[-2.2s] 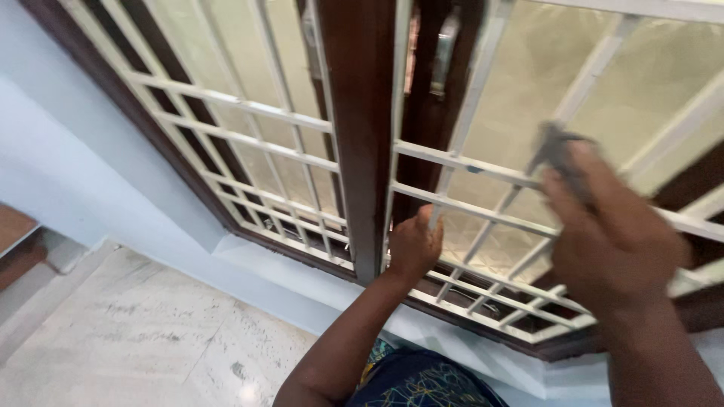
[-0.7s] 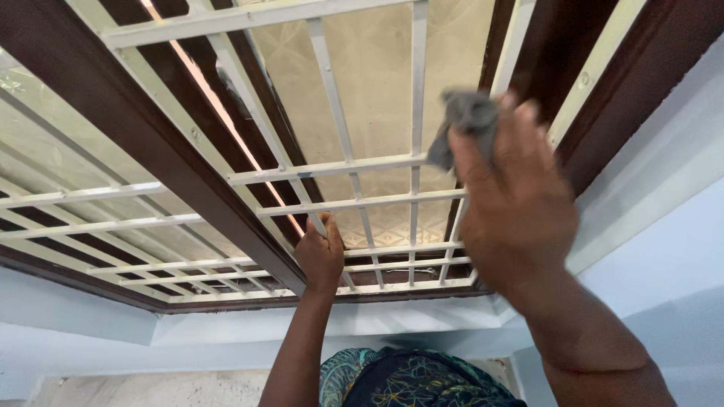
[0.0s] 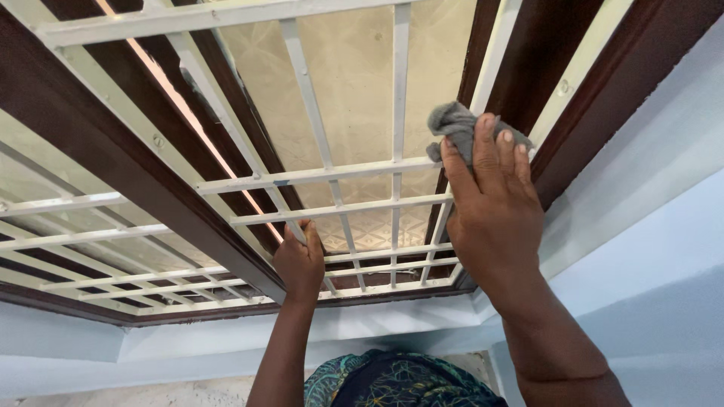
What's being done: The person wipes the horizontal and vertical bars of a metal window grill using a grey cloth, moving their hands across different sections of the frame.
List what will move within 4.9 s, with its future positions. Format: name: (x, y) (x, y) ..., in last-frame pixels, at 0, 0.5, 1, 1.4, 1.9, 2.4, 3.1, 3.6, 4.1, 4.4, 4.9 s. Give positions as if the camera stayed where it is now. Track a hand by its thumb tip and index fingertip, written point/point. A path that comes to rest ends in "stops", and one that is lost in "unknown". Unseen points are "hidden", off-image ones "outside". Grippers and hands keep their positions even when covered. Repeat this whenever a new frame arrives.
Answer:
grey cloth: (464, 130) (576, 40) (548, 161) (491, 229) (460, 277) (449, 284) (585, 87) (486, 255) (421, 285) (398, 292) (314, 304)
left hand: (312, 224)/(308, 224) (312, 223)/(308, 221) (315, 224)/(308, 221) (315, 222)/(310, 220) (316, 221)/(312, 220) (317, 219)/(311, 219) (317, 221)/(313, 222) (319, 223)/(313, 222) (321, 259)/(312, 241) (329, 324)/(327, 309) (309, 326)/(296, 318)
right hand: (466, 173)/(450, 142) (578, 78)/(558, 52) (535, 192)/(528, 164) (494, 250)/(487, 229) (462, 295)/(460, 278) (449, 301)/(446, 286) (511, 131)/(617, 75) (445, 265)/(486, 254) (405, 290)/(449, 282) (382, 299)/(410, 290) (315, 300)/(310, 306)

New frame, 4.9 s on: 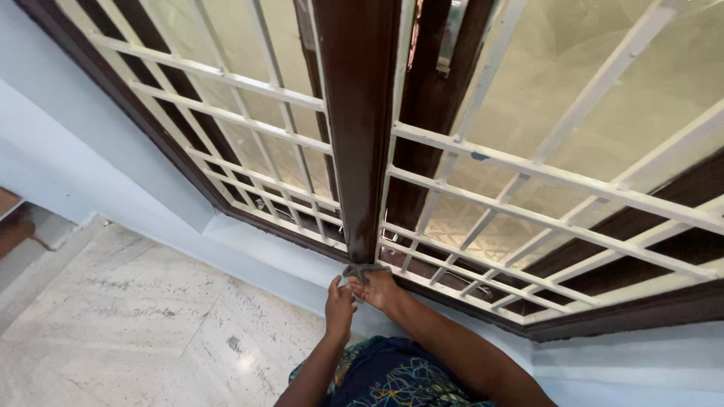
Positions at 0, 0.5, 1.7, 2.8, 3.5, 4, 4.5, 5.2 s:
grey cloth: (361, 272) (378, 294) (374, 280) (267, 232) (237, 224) (317, 256) (345, 272) (386, 267)
left hand: (352, 289)/(342, 276) (363, 301)/(357, 301) (370, 274)/(357, 273) (272, 226)/(254, 225) (241, 214)/(225, 216) (329, 243)/(307, 246) (349, 265)/(343, 264) (375, 265)/(381, 275)
right hand: (363, 270)/(355, 272) (389, 304)/(389, 307) (411, 333)/(397, 311) (413, 313)/(396, 296) (410, 308)/(397, 291) (414, 318)/(400, 302) (425, 323)/(409, 314) (381, 306)/(369, 292)

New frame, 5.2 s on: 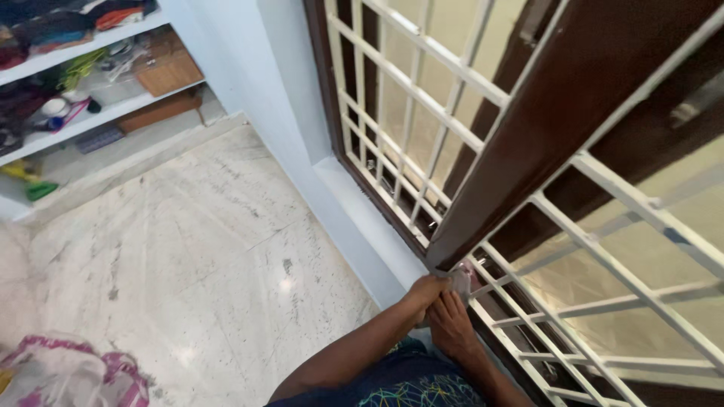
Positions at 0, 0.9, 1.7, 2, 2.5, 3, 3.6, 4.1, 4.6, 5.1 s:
grey cloth: (456, 284) (467, 317) (525, 378) (519, 356) (506, 353) (496, 315) (491, 325) (464, 283) (461, 293) (439, 265)
left hand: (446, 276)/(445, 288) (437, 284)/(433, 278) (431, 284)/(420, 276) (425, 286)/(421, 277) (423, 287)/(419, 279) (420, 289)/(418, 280) (418, 285)/(420, 287) (415, 284)/(416, 283) (413, 283)/(416, 282) (404, 280)/(406, 277)
right hand: (433, 318)/(428, 299) (463, 333)/(447, 310) (521, 385)/(532, 374) (513, 345)/(513, 340) (502, 356)/(514, 349) (476, 307)/(477, 307) (476, 325)/(479, 325) (459, 286)/(458, 292) (453, 308)/(452, 304) (435, 280)/(439, 274)

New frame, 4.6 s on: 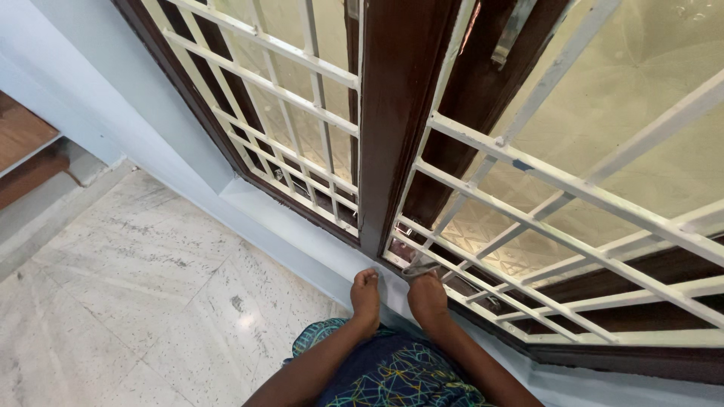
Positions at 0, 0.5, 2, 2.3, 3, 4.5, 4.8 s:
grey cloth: (420, 269) (393, 250) (345, 225) (345, 221) (309, 217) (298, 200) (301, 192)
left hand: (373, 275)/(376, 273) (365, 275)/(366, 272) (360, 239)/(359, 222) (356, 243)/(362, 225) (332, 226)/(327, 217) (310, 211)/(309, 204) (314, 206)/(313, 198)
right hand: (417, 285)/(415, 282) (392, 265)/(395, 258) (436, 329)/(435, 310) (442, 327)/(432, 313) (437, 324)/(432, 307) (443, 323)/(428, 309) (443, 321)/(429, 305)

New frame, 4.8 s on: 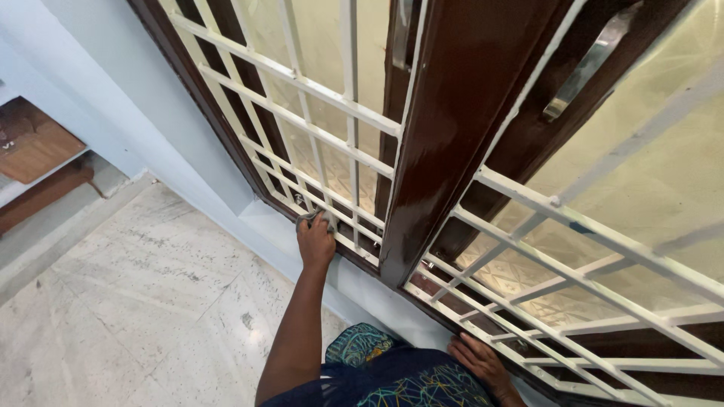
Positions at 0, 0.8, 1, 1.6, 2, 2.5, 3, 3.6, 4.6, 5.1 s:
grey cloth: (315, 219) (283, 211) (289, 212) (264, 201) (266, 199) (264, 189) (268, 193) (258, 207) (246, 177) (273, 185)
left hand: (327, 233)/(326, 225) (298, 226)/(297, 206) (302, 224)/(299, 208) (274, 213)/(272, 203) (281, 209)/(276, 200) (274, 194)/(277, 189) (279, 187)/(280, 183) (266, 199)/(266, 199) (260, 168)/(263, 166) (286, 179)/(284, 177)

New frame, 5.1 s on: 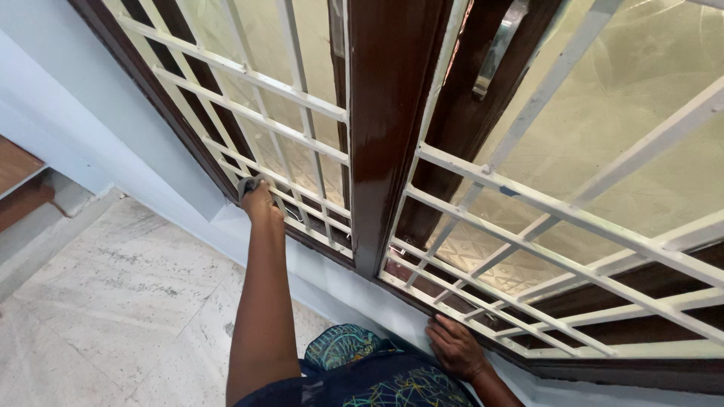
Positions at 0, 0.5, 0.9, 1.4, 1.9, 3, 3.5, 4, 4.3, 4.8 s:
grey cloth: (250, 187) (238, 175) (268, 192) (261, 192) (281, 206) (299, 207) (323, 227) (315, 232) (375, 278) (394, 244)
left hand: (262, 180)/(261, 179) (249, 168)/(253, 168) (283, 192)/(280, 185) (271, 182)/(278, 179) (267, 206)/(275, 196) (313, 206)/(315, 202) (341, 225)/(346, 221) (323, 236)/(325, 232) (381, 292)/(375, 284) (363, 277)/(373, 273)
right hand: (433, 344)/(427, 329) (433, 344)/(427, 329) (433, 343)/(427, 328) (431, 343)/(426, 329) (431, 345)/(426, 329) (431, 343)/(426, 329) (429, 343)/(425, 329) (432, 343)/(428, 331) (421, 336)/(421, 313) (410, 270)/(414, 253)

